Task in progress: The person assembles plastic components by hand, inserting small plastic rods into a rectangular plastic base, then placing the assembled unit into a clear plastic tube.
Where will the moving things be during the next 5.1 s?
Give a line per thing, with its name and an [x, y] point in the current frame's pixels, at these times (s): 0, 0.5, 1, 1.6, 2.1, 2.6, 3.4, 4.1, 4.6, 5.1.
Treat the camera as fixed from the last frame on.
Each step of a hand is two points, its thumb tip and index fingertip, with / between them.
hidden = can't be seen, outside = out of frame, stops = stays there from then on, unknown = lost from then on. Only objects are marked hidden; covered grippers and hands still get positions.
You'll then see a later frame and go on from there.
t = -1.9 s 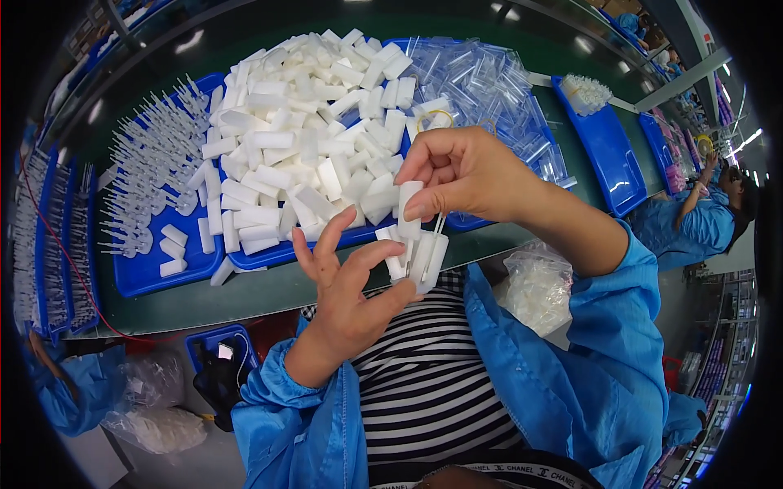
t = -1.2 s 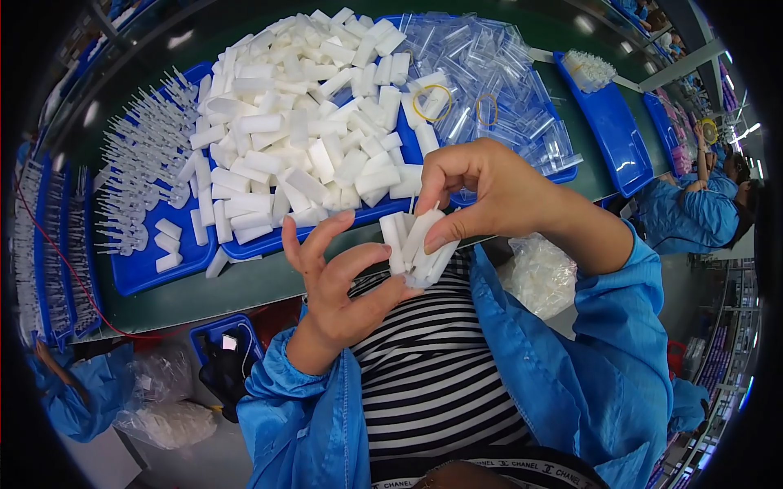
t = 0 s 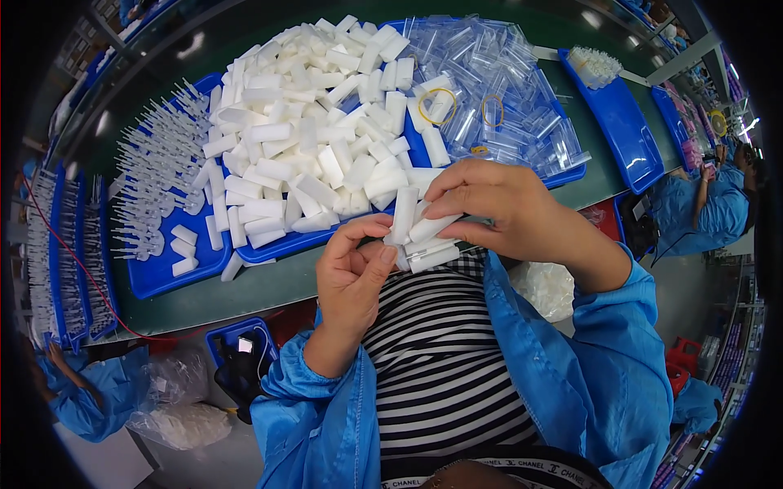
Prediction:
white pronged plastic assembly: [418, 236] [423, 229] [395, 133] [426, 191] [433, 209] [439, 227] [430, 212] [426, 211] [447, 223] [441, 236]
white oblong plastic piece: [434, 224] [437, 220] [400, 113] [435, 171] [441, 195] hidden hidden hidden hidden hidden
left hand: [388, 250]/[380, 225] [408, 255]/[388, 214] [370, 149]/[351, 111] [392, 197]/[392, 171] [415, 228]/[404, 187] [426, 254]/[421, 209] [402, 225]/[405, 189] [420, 245]/[401, 189] [443, 255]/[433, 209] [445, 254]/[425, 220]
right hand: [448, 238]/[433, 212] [448, 233]/[441, 211] [407, 121]/[399, 90] [457, 197]/[450, 155] [459, 214]/[457, 184] [456, 240]/[459, 223] [452, 237]/[453, 194] [454, 241]/[459, 208] [460, 247]/[463, 191] [445, 257]/[447, 213]

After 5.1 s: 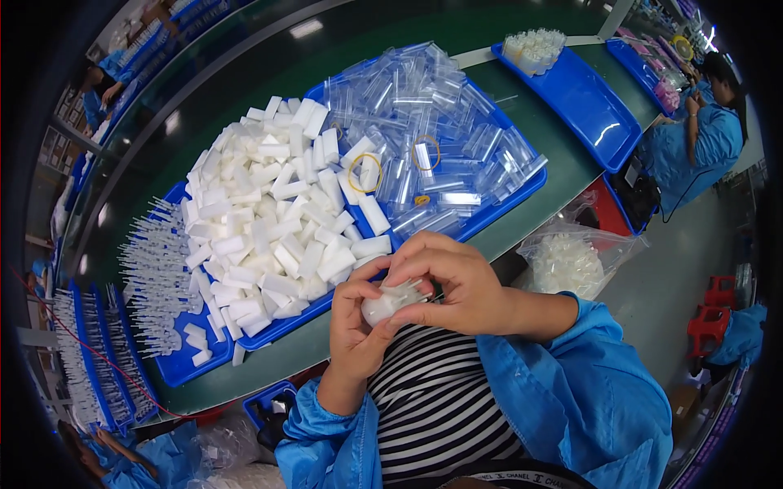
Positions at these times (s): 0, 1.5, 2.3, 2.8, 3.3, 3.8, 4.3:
white pronged plastic assembly: [391, 302] [362, 298] [362, 305] [360, 307] [375, 306] [380, 291] [380, 304]
clear plastic tube: hidden [391, 259] [397, 279] [398, 286] [406, 278] [422, 270] [418, 282]
left hand: [400, 317]/[375, 290] [383, 301]/[362, 282] [376, 308]/[365, 294] [367, 306]/[359, 297] [379, 305]/[371, 287] [379, 321]/[365, 276] [384, 344]/[362, 303]
right hand: [401, 320]/[389, 283] [408, 264]/[380, 225] [414, 291]/[411, 254] [412, 298]/[414, 268] [413, 293]/[410, 261] [427, 291]/[435, 257] [428, 306]/[427, 269]

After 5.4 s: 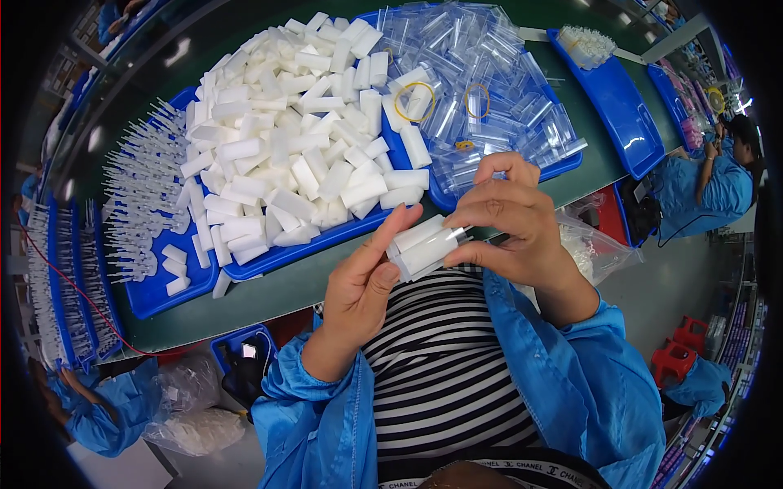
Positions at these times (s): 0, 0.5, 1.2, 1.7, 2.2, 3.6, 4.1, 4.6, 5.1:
white pronged plastic assembly: [422, 248] [418, 247] [420, 241] [414, 240] [408, 246] [395, 242] [396, 244] [392, 241] [402, 243]
clear plastic tube: hidden hidden hidden hidden hidden [474, 209] [459, 222] [477, 206] [455, 215]
left hand: [394, 262]/[398, 206] [380, 250]/[387, 199] [387, 253]/[393, 198] [415, 261]/[407, 217] [412, 271]/[405, 233] [410, 258]/[395, 225] [410, 260]/[397, 231] [405, 256]/[393, 225] [421, 260]/[406, 225]
right hand: [450, 264]/[455, 219] [443, 264]/[450, 224] [445, 262]/[450, 222] [466, 236]/[474, 200] [511, 99]/[514, 82] [489, 217]/[469, 193] [474, 237]/[469, 228] [489, 204]/[481, 181] [471, 211]/[463, 189]

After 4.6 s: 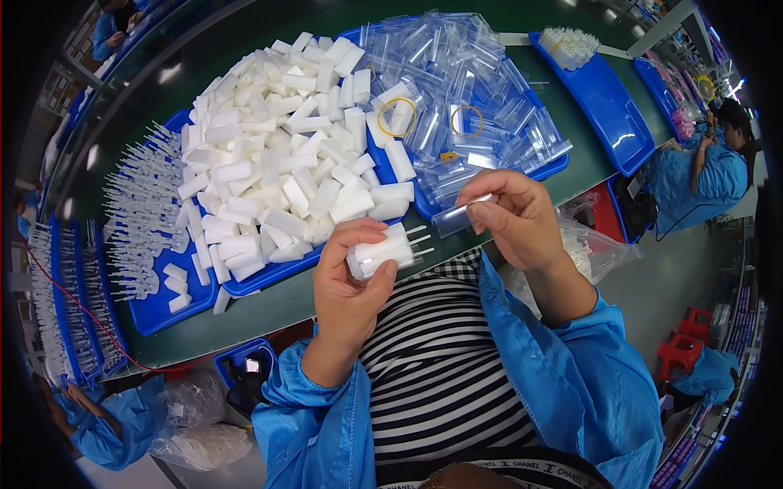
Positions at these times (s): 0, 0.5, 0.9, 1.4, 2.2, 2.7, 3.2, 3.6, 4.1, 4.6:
clear plastic tube: [462, 215] [441, 225] [439, 231] [443, 228] [437, 231] [429, 240] [432, 243] [440, 249] stops
left hand: [395, 267]/[381, 238] [411, 270]/[394, 237] [407, 270]/[396, 242] [402, 265]/[389, 239] [404, 272]/[390, 246] [404, 271]/[391, 245] [403, 272]/[393, 251] [411, 278]/[405, 260] [416, 277]/[409, 255] [408, 278]/[405, 254]
right hand: [474, 213]/[465, 191] [457, 220]/[447, 199] [452, 229]/[443, 206] [452, 232]/[443, 211] [453, 227]/[441, 210] [451, 236]/[441, 218] [453, 251]/[450, 234] [462, 254]/[461, 244] [465, 253]/[461, 240] [456, 253]/[452, 233]

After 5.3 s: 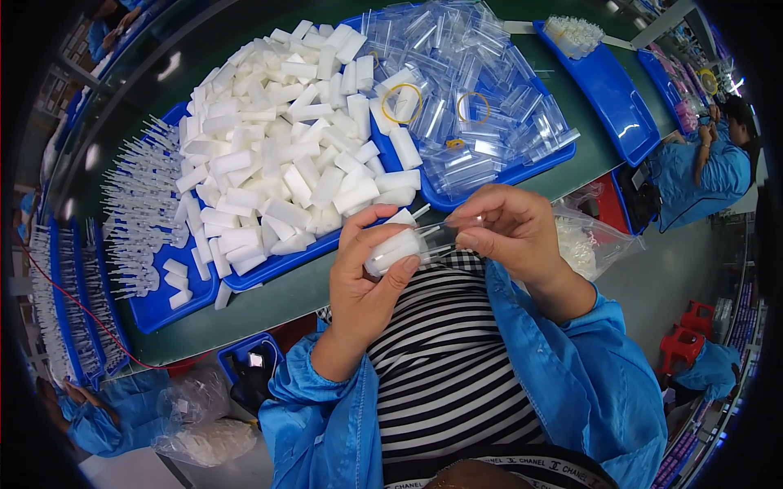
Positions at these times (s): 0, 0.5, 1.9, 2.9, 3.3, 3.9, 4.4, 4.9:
white pronged plastic assembly: [395, 246] [390, 247] [402, 252] [422, 249] [403, 263] [399, 269] [396, 277] [394, 266]
clear plastic tube: [448, 231] [441, 235] [449, 236] [452, 250] [428, 265] [411, 275] [401, 286] [401, 277]
left hand: [419, 261]/[409, 228] [405, 251]/[401, 231] [412, 267]/[400, 238] [413, 281]/[414, 213] [343, 235]/[390, 197] [344, 251]/[380, 197] [331, 244]/[388, 201] [347, 247]/[389, 207]
right hand: [461, 241]/[455, 212] [454, 240]/[448, 216] [457, 239]/[453, 217] [460, 267]/[461, 236] [441, 281]/[442, 252] [434, 289]/[431, 260] [428, 301]/[425, 273] [430, 284]/[426, 260]

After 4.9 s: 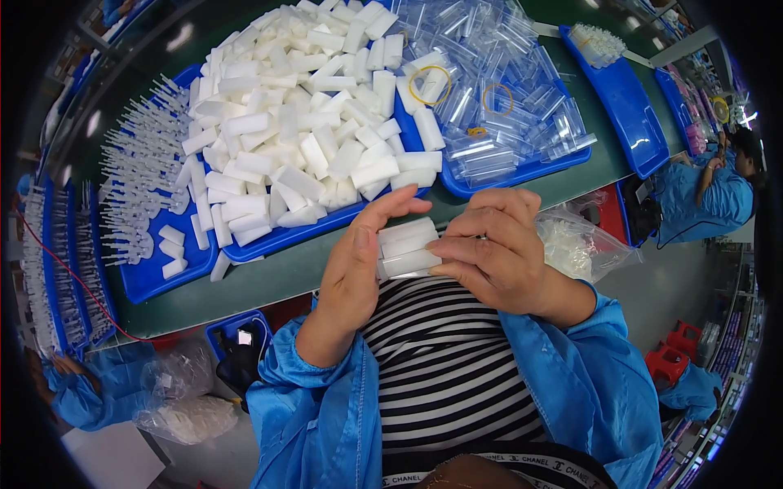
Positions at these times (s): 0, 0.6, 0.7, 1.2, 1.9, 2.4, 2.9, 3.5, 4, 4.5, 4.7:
white pronged plastic assembly: [407, 249] [413, 239] [411, 235] [403, 237] stops
clear plastic tube: hidden hidden hidden hidden hidden [509, 57] [475, 199] [454, 207] [451, 211] [455, 221] [452, 229]
left hand: [363, 224]/[406, 189] [431, 255]/[414, 221] [431, 251]/[414, 219] [420, 246]/[407, 218] [405, 245]/[392, 216] [410, 244]/[397, 218] [417, 246]/[403, 219] [419, 249]/[405, 222] [415, 240]/[398, 210] [416, 243]/[407, 220] [417, 243]/[412, 228]
right hand: [440, 271]/[441, 246] [448, 250]/[449, 218] [451, 248]/[450, 216] [453, 248]/[446, 229] [500, 72]/[484, 60] [510, 69]/[500, 56] [488, 205]/[475, 158] [473, 211]/[461, 174] [464, 221]/[468, 190] [462, 231]/[467, 197] [460, 242]/[466, 211]

